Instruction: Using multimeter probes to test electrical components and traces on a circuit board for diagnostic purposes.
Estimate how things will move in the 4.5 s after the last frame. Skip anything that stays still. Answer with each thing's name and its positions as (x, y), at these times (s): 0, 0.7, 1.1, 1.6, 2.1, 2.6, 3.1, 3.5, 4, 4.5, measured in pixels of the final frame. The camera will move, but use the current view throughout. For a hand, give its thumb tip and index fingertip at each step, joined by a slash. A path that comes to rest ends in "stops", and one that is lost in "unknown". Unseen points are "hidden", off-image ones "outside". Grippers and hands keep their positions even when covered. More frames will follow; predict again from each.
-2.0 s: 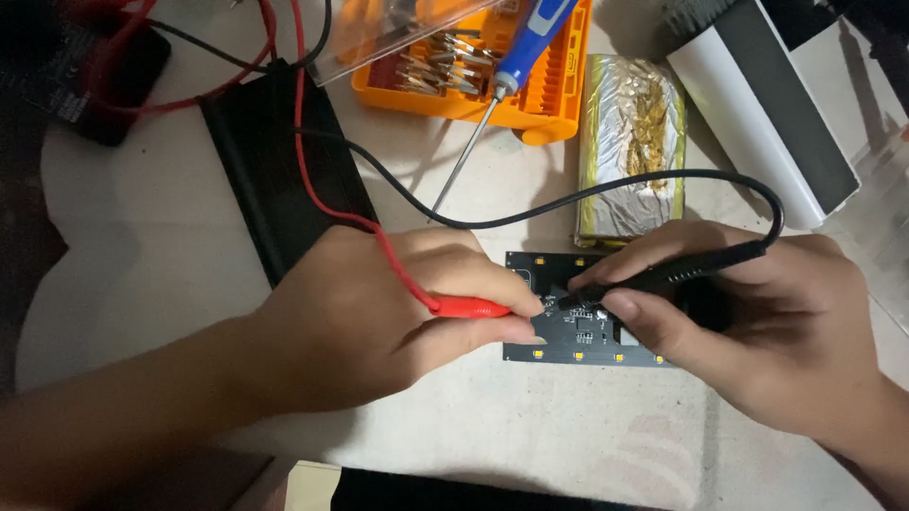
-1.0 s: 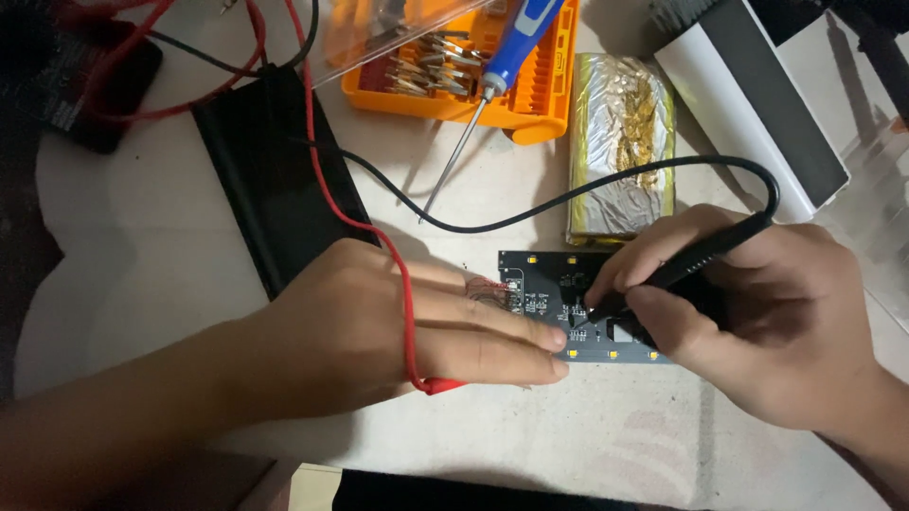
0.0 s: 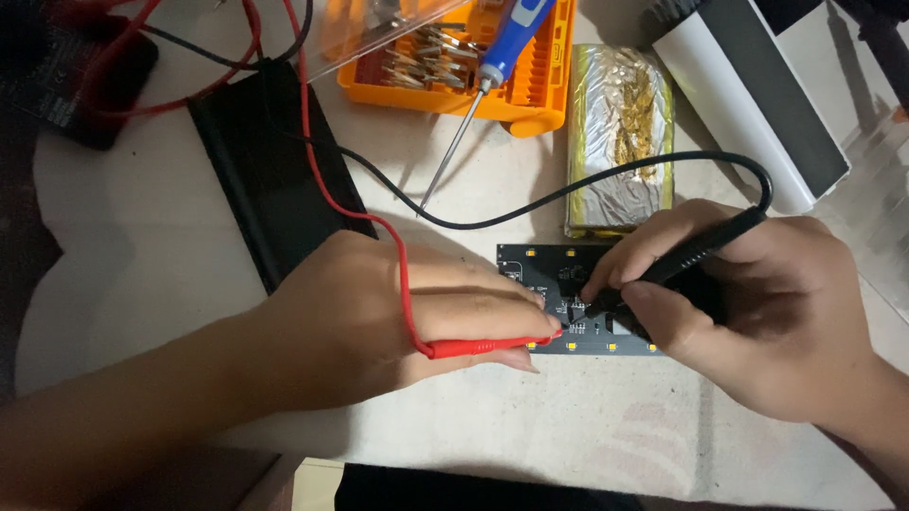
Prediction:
left hand: (527, 368)/(548, 327) (535, 364)/(546, 334) (537, 367)/(546, 329) (527, 346)/(541, 317) (523, 349)/(544, 320) (525, 344)/(542, 320) (525, 342)/(544, 314) (522, 341)/(546, 310) stops

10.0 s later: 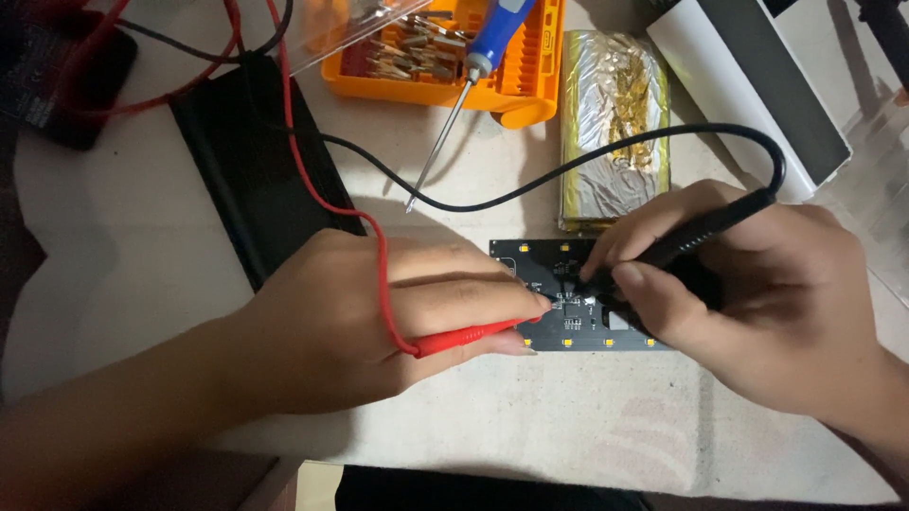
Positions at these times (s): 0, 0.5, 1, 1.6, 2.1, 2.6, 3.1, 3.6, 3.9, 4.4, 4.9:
black multimeter probe: (673, 244) (674, 245) (674, 243) (674, 242) (673, 241) (673, 244) (670, 248) (672, 255) (670, 258) stops
left hand: (521, 346)/(533, 305) (519, 344)/(538, 302) (523, 347)/(538, 304) (521, 345)/(541, 309) (525, 341)/(537, 307) (522, 344)/(537, 306) (523, 345)/(537, 306) (536, 374)/(537, 330) stops
right hand: (619, 262)/(612, 271) (618, 268)/(613, 277) (619, 269)/(615, 274) (623, 263)/(613, 271) (619, 263)/(617, 268) (619, 267)/(616, 272) (615, 270)/(613, 275) (620, 273)/(615, 282) (619, 282)/(614, 281) (620, 280)/(619, 284) (618, 286)/(616, 290)

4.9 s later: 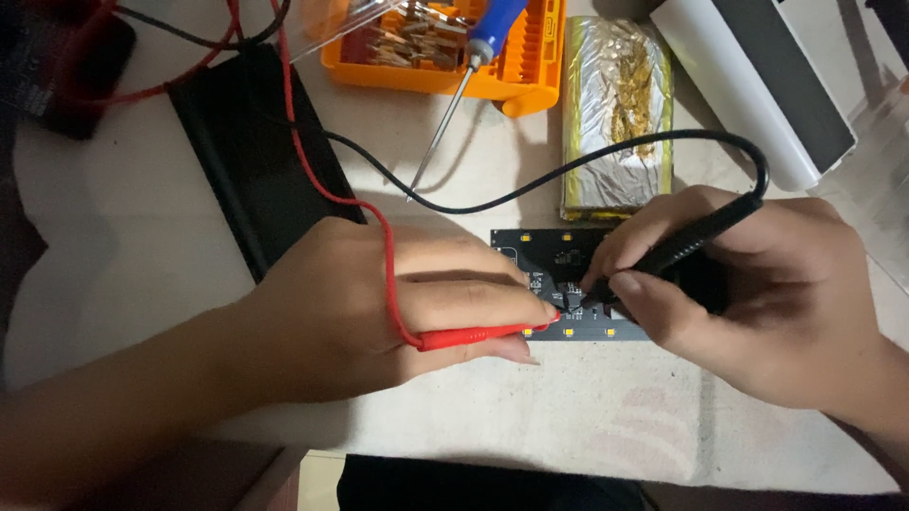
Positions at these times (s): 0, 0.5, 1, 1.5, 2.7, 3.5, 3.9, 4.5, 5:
red multimeter probe: (480, 334) (481, 334) (479, 333) (479, 334) (481, 334) (482, 336) (481, 334) (441, 268) (463, 278)
left hand: (536, 358)/(539, 318) (536, 360)/(541, 321) (537, 359)/(542, 319) (537, 359)/(542, 316) (542, 355)/(546, 315) (540, 360)/(548, 317) (541, 358)/(547, 317) (499, 279)/(510, 280) (506, 291)/(513, 277)
right hand: (621, 274)/(618, 279) (620, 278)/(614, 278) (626, 275)/(618, 283) (628, 278)/(625, 282) (630, 272)/(631, 285) (629, 270)/(628, 286) (633, 272)/(632, 285) (624, 268)/(608, 266) (606, 287)/(596, 260)

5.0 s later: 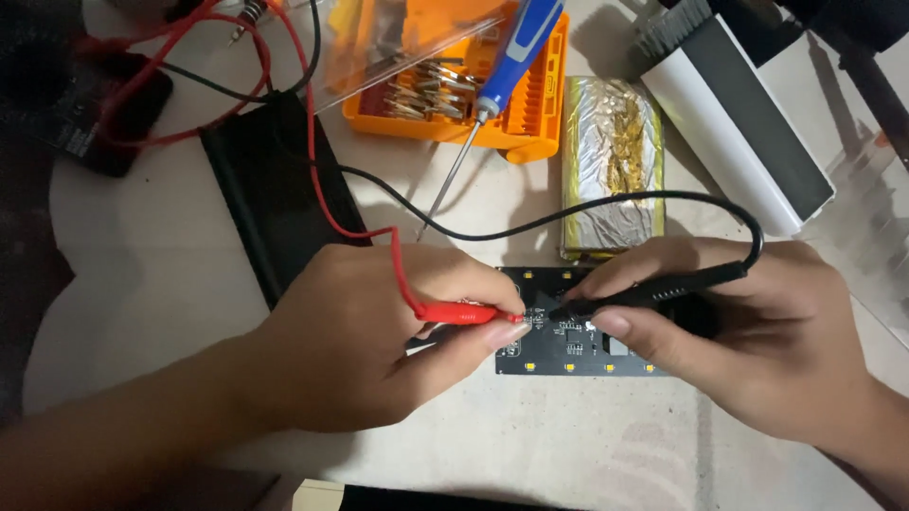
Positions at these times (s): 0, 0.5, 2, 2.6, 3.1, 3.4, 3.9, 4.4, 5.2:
red multimeter probe: (469, 314) (474, 320) (474, 323) (475, 321) (477, 323) (477, 321) (468, 327) (459, 345) (457, 340)
left hand: (509, 327)/(515, 313) (513, 333)/(519, 320) (514, 337)/(519, 327) (514, 339)/(519, 328) (516, 338)/(514, 334) (512, 339)/(520, 329) (512, 337)/(520, 329) (505, 345)/(522, 335) (512, 345)/(511, 332)

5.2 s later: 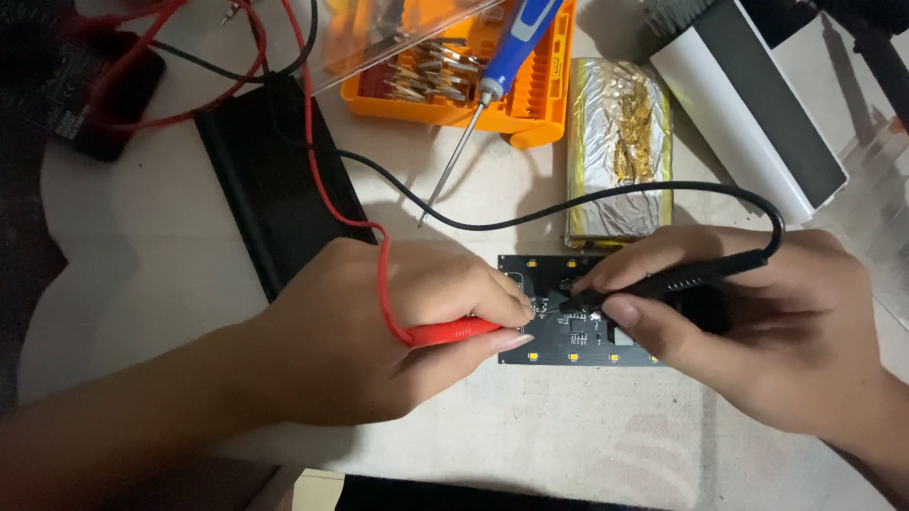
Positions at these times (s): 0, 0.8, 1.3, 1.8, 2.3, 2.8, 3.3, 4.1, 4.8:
red multimeter probe: (460, 329) (461, 330) (464, 330) (465, 330) (459, 352) (506, 316) (514, 329) (654, 266) (602, 360)
black multimeter probe: (663, 281) (657, 287) (657, 288) (656, 284) (816, 176) (770, 187) (797, 197) (825, 196) outside
black circuit board: (609, 311) (609, 311) (609, 311) (609, 311) (609, 311) (617, 319) (582, 325) (654, 339) (644, 340)
left hand: (517, 334)/(515, 321) (512, 345)/(520, 317) (516, 344)/(522, 319) (518, 347)/(521, 314) (520, 346)/(535, 320) (554, 424)/(565, 269) (516, 316)/(543, 260) (736, 312)/(717, 316) (604, 402)/(629, 351)
right hand: (610, 311)/(605, 290) (607, 319)/(597, 288) (605, 318)/(597, 288) (607, 317)/(595, 290) (814, 153)/(781, 184) (754, 185)/(748, 227) (768, 233)/(752, 215) (749, 224)/(770, 243) outside/(866, 206)

